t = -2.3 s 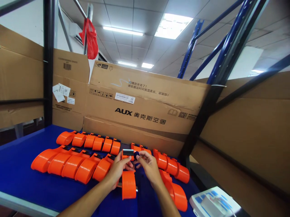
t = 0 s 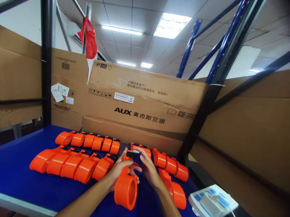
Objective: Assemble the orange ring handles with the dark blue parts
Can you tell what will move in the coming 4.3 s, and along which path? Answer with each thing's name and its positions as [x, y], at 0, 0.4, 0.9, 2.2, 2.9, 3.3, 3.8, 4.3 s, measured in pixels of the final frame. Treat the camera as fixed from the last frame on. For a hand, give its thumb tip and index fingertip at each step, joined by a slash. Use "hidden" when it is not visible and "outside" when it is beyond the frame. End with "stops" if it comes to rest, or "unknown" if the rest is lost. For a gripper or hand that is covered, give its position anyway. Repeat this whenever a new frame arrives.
orange ring handle: [126, 186] [129, 182] [129, 184] [129, 184] [128, 178] [137, 172] [137, 168] [125, 154]
small dark blue side piece: [138, 157] [135, 157] [133, 157] [132, 156] [127, 150] [132, 154] [129, 155] hidden
left hand: [134, 158]/[133, 152] [138, 163]/[138, 153] [134, 156]/[136, 152] [132, 155]/[136, 154] [126, 149]/[133, 152] [132, 155]/[130, 147] [130, 156]/[128, 146] [130, 155]/[127, 145]

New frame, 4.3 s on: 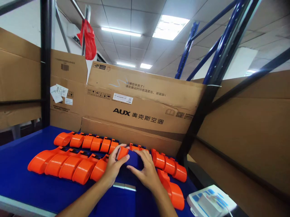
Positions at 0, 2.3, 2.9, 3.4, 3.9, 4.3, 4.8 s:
orange ring handle: [123, 154] [135, 165] [159, 145] [154, 147] [151, 154] [153, 159] [153, 159]
orange ring handle: [159, 160] [159, 160] [159, 160] [159, 160] [160, 159] [160, 158] [160, 152]
left hand: [128, 155]/[125, 145] [121, 150]/[123, 154] [148, 163]/[151, 148] [145, 163]/[145, 150] [145, 162]/[146, 145] [145, 170]/[149, 152] [143, 171]/[148, 155]
right hand: [129, 165]/[132, 150] [140, 175]/[131, 154] [158, 153]/[159, 140] [154, 155]/[156, 143] [150, 164]/[149, 149] [162, 165]/[156, 152] [163, 161]/[157, 148]

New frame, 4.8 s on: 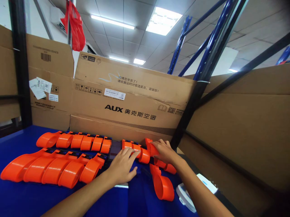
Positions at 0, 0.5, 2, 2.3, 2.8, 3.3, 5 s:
orange ring handle: [152, 148] [134, 144] hidden [112, 178] [112, 177] [112, 176] [118, 195]
metal blade strip: hidden hidden hidden [129, 146] [128, 145] [127, 145] [131, 159]
left hand: [136, 167]/[140, 151] [125, 147]/[127, 141] unknown
right hand: [155, 155]/[149, 143] [139, 155]/[134, 137] [125, 167]/[123, 168] [130, 146]/[129, 153] [133, 143]/[131, 147] [132, 144]/[129, 148] [117, 180]/[114, 174]

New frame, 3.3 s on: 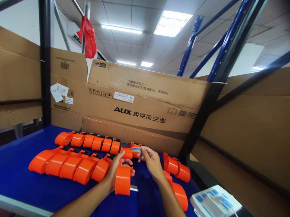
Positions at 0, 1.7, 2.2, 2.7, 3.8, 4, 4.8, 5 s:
orange ring handle: [123, 177] [132, 198] [131, 199] [128, 197] [127, 184] [122, 176] stops
metal blade strip: [136, 148] [140, 162] [141, 163] [138, 160] [130, 151] hidden hidden hidden
glossy dark clip: hidden hidden hidden hidden [131, 154] [125, 147] stops
left hand: [124, 150]/[130, 161] [135, 164]/[138, 164] [135, 164]/[139, 165] [133, 161]/[137, 162] [130, 157]/[129, 155] [124, 152]/[126, 158] [125, 153]/[124, 158] [126, 153]/[125, 155]
right hand: [141, 147]/[138, 151] [126, 182]/[123, 176] [130, 173]/[129, 169] [127, 171]/[127, 168] [134, 157]/[132, 147] [138, 152]/[133, 149] [127, 176]/[128, 172] [133, 165]/[133, 160]

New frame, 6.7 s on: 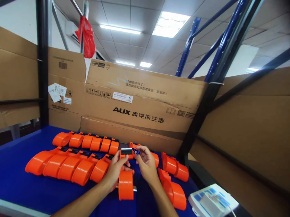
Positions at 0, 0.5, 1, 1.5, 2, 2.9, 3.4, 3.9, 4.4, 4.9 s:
small dark blue side piece: [137, 153] [135, 153] [131, 156] [129, 156] [135, 155] [129, 153] [128, 153] [127, 153] stops
dark blue cover plate: hidden hidden hidden hidden hidden hidden hidden hidden [140, 157] [135, 152]
left hand: [129, 155]/[127, 152] [129, 155]/[127, 153] [129, 154]/[127, 152] [127, 154]/[126, 153] [135, 162]/[133, 149] [129, 154]/[131, 153] [129, 154]/[130, 155] [128, 153]/[131, 155] [126, 153]/[133, 157] [124, 151]/[126, 147]
right hand: [136, 152]/[136, 149] [135, 153]/[134, 153] [133, 156]/[136, 161] [133, 158]/[135, 161] [138, 151]/[133, 148] [144, 179]/[142, 179] [142, 185]/[142, 185] [142, 166]/[144, 169] [144, 150]/[136, 152] [135, 156]/[133, 147]

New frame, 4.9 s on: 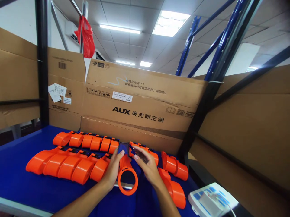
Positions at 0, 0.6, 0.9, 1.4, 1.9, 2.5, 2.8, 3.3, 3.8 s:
orange ring handle: [127, 176] [133, 170] [133, 169] [123, 153] [120, 154] [134, 166] [134, 171] [133, 167] [137, 166]
dark blue cover plate: [134, 151] [137, 154] [135, 154] [136, 158] [134, 159] [133, 151] [134, 151] hidden hidden
right hand: [134, 155]/[133, 146] [134, 155]/[132, 146] [133, 155]/[131, 147] [131, 163]/[135, 147] [129, 164]/[133, 148] [138, 153]/[132, 150] [138, 151]/[130, 158] [135, 176]/[139, 146] [148, 176]/[139, 154]

